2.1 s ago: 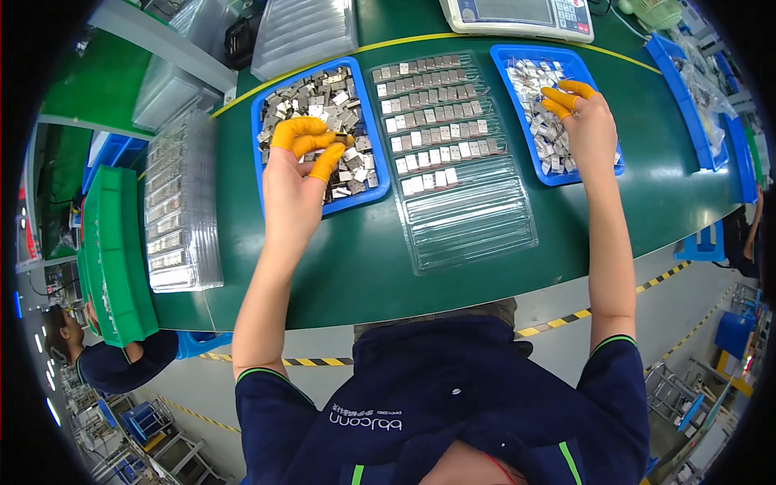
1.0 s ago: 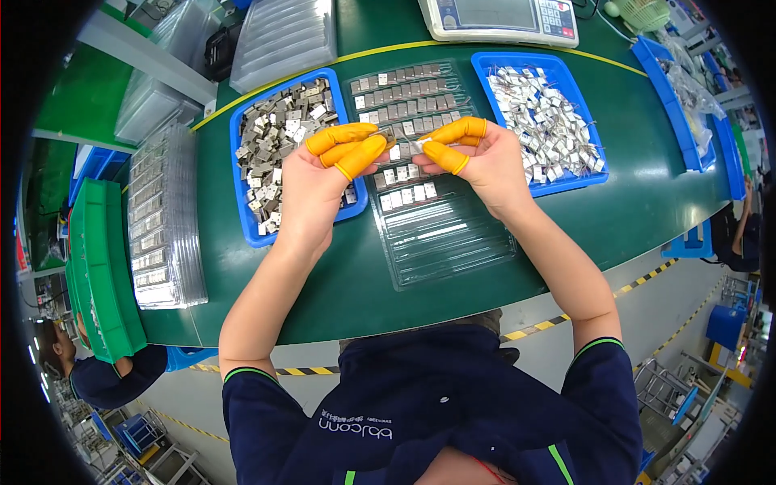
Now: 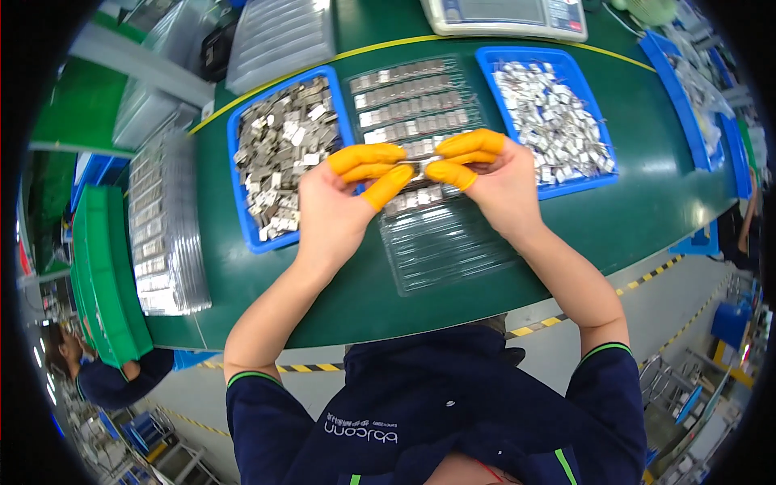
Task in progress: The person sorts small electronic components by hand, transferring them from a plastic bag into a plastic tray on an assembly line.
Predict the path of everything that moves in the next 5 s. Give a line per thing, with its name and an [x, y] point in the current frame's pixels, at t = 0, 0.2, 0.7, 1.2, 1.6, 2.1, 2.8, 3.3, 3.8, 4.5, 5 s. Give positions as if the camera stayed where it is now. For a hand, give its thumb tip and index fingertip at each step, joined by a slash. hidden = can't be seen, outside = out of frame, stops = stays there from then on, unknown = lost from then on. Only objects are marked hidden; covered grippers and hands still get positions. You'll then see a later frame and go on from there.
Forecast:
small metal connector shell: [409, 167] [416, 164] [428, 187] [437, 210] [446, 175] [448, 190] stops
white connector insert with wires: [428, 164] [433, 160] [443, 191] [445, 212] hidden hidden hidden hidden hidden hidden hidden
small metal connector shell: hidden hidden hidden hidden hidden hidden [307, 147] [301, 142] [389, 182] [395, 195] [399, 201]
white connector insert with wires: hidden hidden hidden hidden hidden hidden [540, 112] [565, 87] [480, 113] [423, 196] [410, 197]
left hand: [404, 178]/[399, 156] [407, 179]/[400, 155] [412, 197]/[412, 172] [425, 219]/[425, 196] [409, 199]/[406, 167] [302, 183]/[300, 160] [309, 156]/[293, 147] [303, 162]/[294, 139] [372, 187]/[383, 171] [377, 195]/[376, 174] [384, 206]/[380, 190]
right hand: [434, 170]/[441, 150] [440, 168]/[446, 150] [441, 204]/[451, 178] [437, 232]/[440, 193] [457, 194]/[457, 173] [482, 183]/[475, 170] [552, 120]/[561, 112] [565, 91]/[574, 85] [486, 126]/[467, 101] [429, 201]/[414, 179] [430, 202]/[416, 181]

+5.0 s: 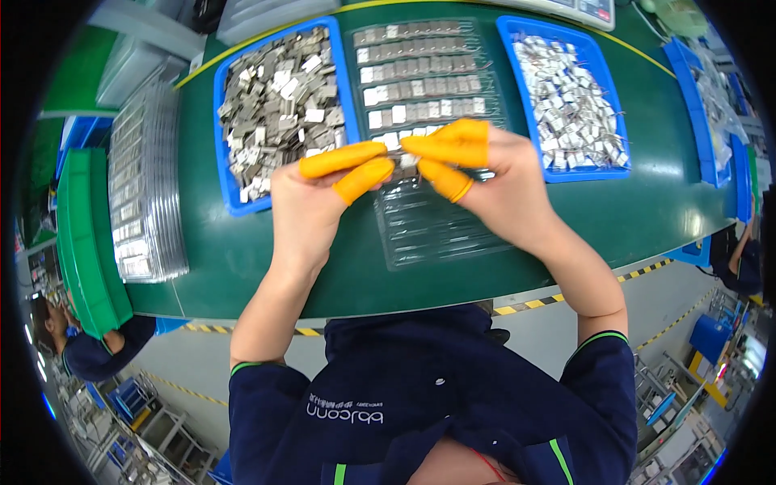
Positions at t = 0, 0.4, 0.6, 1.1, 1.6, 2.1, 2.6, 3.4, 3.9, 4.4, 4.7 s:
small metal connector shell: [396, 165] [423, 187] [431, 195] [463, 148] [467, 158] stops
white connector insert with wires: [410, 161] [435, 190] [440, 195] hidden hidden hidden hidden hidden hidden hidden hidden
small metal connector shell: hidden hidden hidden hidden hidden hidden [299, 93] [387, 89] [424, 114] [442, 156] [448, 163]
white connector insert with wires: hidden hidden hidden hidden hidden hidden [552, 113] [475, 67] [444, 116] [456, 161] [456, 165]
left hand: [379, 169]/[376, 151] [402, 189]/[406, 170] [409, 194]/[418, 177] [360, 161]/[353, 123] [293, 142]/[289, 121] [312, 123]/[306, 105] [301, 110]/[292, 82] [370, 92]/[369, 67] [408, 126]/[406, 102] [425, 154]/[433, 134] [428, 161]/[435, 142]
right hand: [433, 169]/[419, 144] [446, 188]/[433, 157] [443, 196]/[431, 174] [479, 161]/[478, 142] [488, 171]/[484, 159] [571, 112]/[580, 102] [557, 122]/[559, 108] [489, 80]/[484, 57] [461, 129]/[459, 112] [460, 169]/[449, 130] [462, 173]/[448, 149]

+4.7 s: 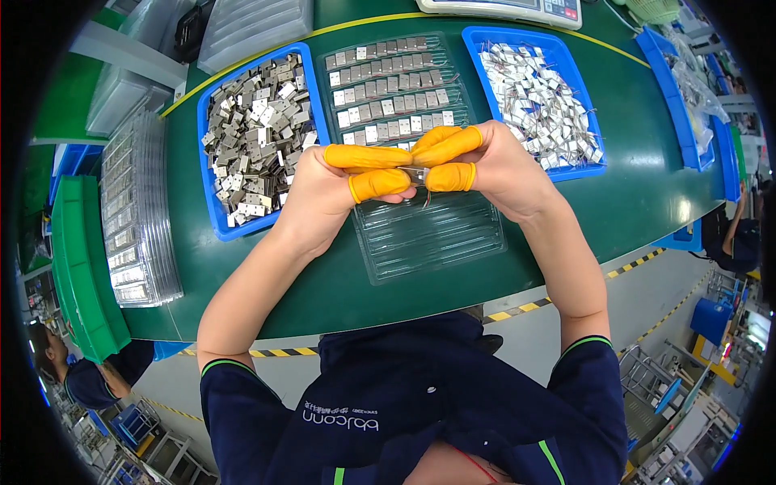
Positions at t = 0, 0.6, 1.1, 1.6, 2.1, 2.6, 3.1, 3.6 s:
small metal connector shell: [416, 177] [450, 167] stops
small metal connector shell: hidden hidden hidden [301, 136] [320, 152] [329, 160] [338, 162] [354, 174]
white connector insert with wires: hidden hidden hidden hidden hidden [539, 88] [515, 94] [431, 108]
left hand: [397, 177]/[405, 158] [291, 167]/[289, 143] [298, 154]/[291, 130] [296, 148]/[292, 134] [313, 162]/[319, 144] [330, 171]/[324, 153] [328, 172]/[326, 146] [341, 186]/[342, 160]
right hand: [431, 186]/[417, 163] [465, 173]/[467, 168] [529, 113]/[539, 90] [539, 105]/[550, 95] [531, 95]/[533, 79] [554, 101]/[558, 88] [521, 104]/[525, 85] [437, 118]/[430, 99]

